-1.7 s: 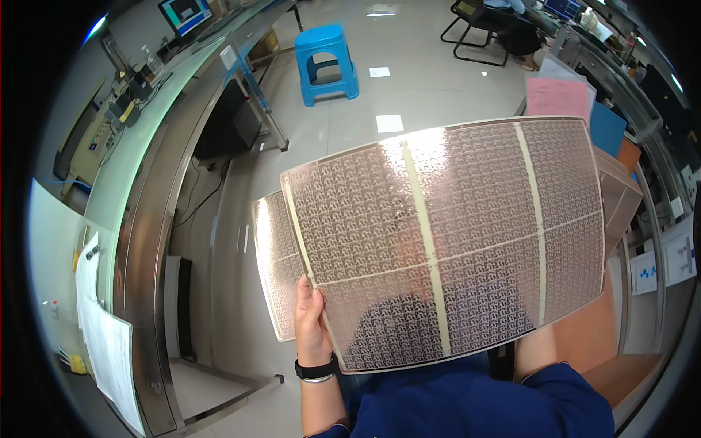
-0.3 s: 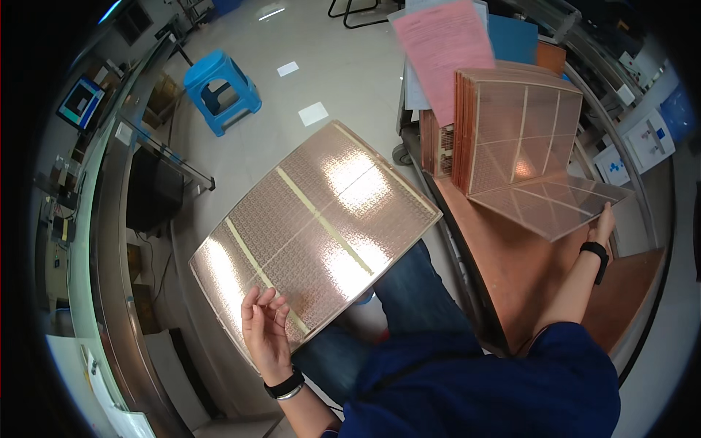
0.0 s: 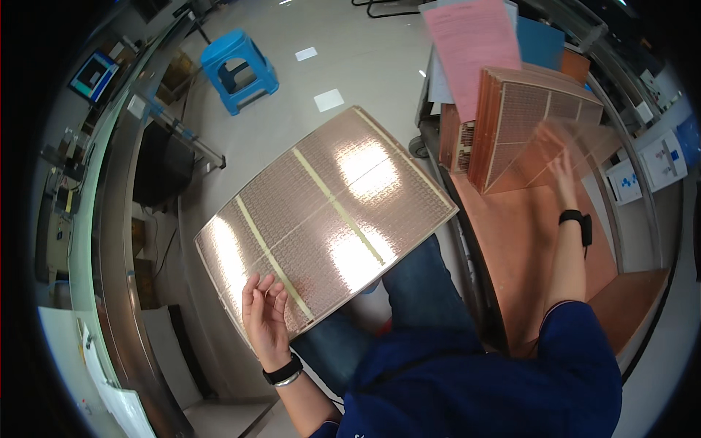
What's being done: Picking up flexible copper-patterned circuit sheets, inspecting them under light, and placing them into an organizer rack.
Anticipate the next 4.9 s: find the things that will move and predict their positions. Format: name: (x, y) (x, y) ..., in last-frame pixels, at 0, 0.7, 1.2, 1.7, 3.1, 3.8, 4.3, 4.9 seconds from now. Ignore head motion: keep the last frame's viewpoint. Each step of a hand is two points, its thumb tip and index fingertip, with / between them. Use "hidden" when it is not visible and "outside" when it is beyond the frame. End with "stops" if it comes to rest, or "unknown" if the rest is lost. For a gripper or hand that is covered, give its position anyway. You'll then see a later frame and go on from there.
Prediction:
copper-patterned circuit sheet: (553, 155) (545, 131) stops
copper-patterned circuit sheet: (312, 217) (302, 229) (289, 229) (298, 219) (280, 233) (278, 250) (302, 229) (296, 184)
left hand: (254, 292)/(256, 276) (235, 317)/(239, 313) (215, 330)/(220, 317) (214, 326)/(224, 306) (233, 300)/(232, 280) (228, 314)/(234, 300) (230, 308)/(234, 283) (259, 305)/(253, 289)
right hand: (558, 157)/(566, 148) (426, 180)/(429, 158) (442, 166)/(438, 155) (489, 152)/(476, 149) (459, 163)/(433, 161) (441, 195)/(420, 194) (430, 152)/(397, 153) (459, 161)/(435, 151)

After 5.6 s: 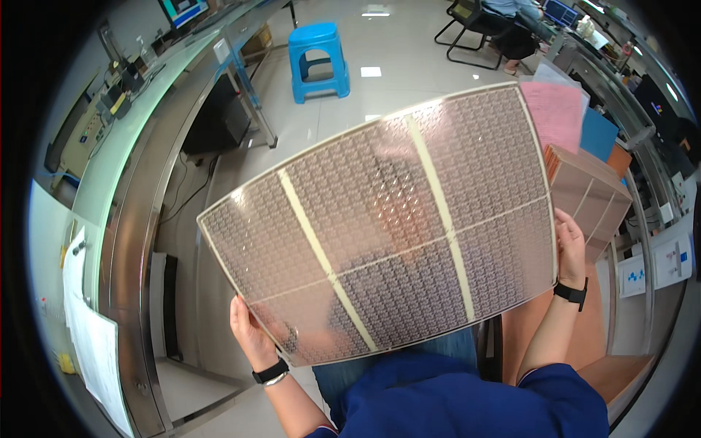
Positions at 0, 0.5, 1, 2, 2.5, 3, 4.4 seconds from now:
copper-patterned circuit sheet: (392, 250) (395, 251) (420, 262) (335, 176) (350, 165) (351, 173) (435, 188)
left hand: (239, 300)/(246, 296) (224, 307)/(230, 298) (244, 285)/(239, 264) (305, 295)/(310, 262) (289, 296)/(283, 272) (287, 296)/(282, 277) (316, 293)/(323, 267)
right hand: (561, 221)/(551, 209) (559, 235)/(550, 222) (563, 193)/(552, 179) (500, 229)/(491, 214) (517, 241)/(502, 225) (519, 263)/(500, 240) (531, 211)/(517, 196)

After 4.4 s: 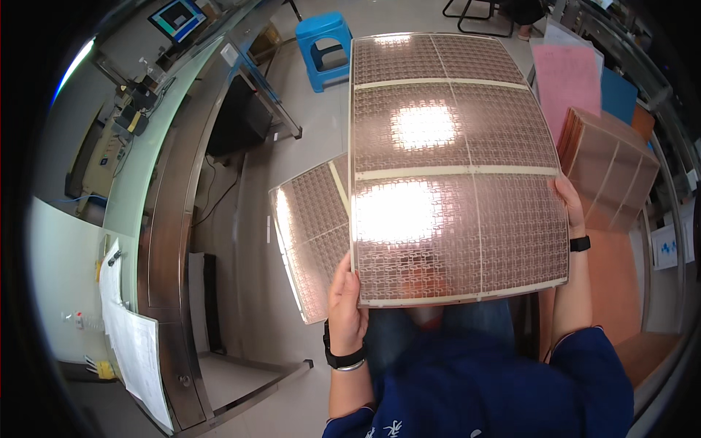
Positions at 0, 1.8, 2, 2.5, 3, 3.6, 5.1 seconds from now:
copper-patterned circuit sheet: (455, 159) (618, 182) (644, 228) (606, 184) (604, 174) stops
copper-patterned circuit sheet: (315, 235) (315, 235) (315, 235) (315, 235) (393, 209) (383, 213) (378, 213)
left hand: (348, 272)/(354, 247) (334, 259)/(334, 238) (337, 254)/(339, 235) (325, 259)/(328, 242) (271, 280)/(270, 271) (279, 284)/(281, 275) (311, 276)/(314, 259)
right hand: (556, 176)/(542, 162) (672, 249)/(667, 230) (675, 269)/(673, 259) (650, 230)/(640, 226) (523, 190)/(524, 176) (511, 195)/(516, 180) (549, 188)/(532, 175)

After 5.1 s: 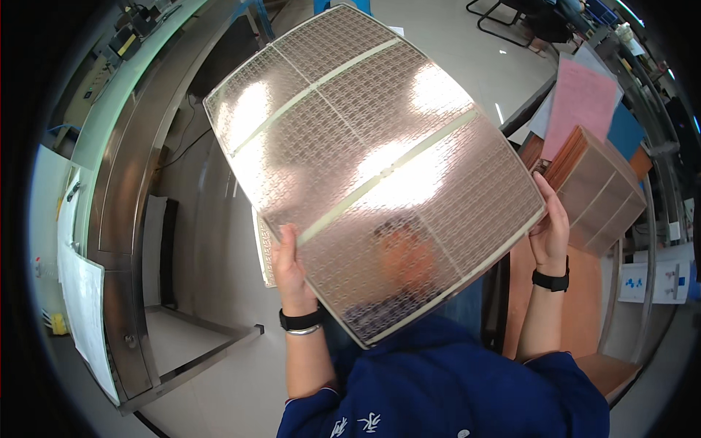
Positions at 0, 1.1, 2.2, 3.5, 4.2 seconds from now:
copper-patterned circuit sheet: (370, 175) (404, 182) (410, 177) (387, 202) (554, 61)
left hand: (284, 231)/(290, 213) (269, 223)/(298, 207) (241, 239)/(250, 237) (219, 254)/(222, 245) (259, 193)/(254, 157)
right hand: (552, 193)/(537, 175) (519, 174)/(498, 158) (588, 191)/(572, 174) (554, 206)/(544, 197) (567, 197)/(569, 181)

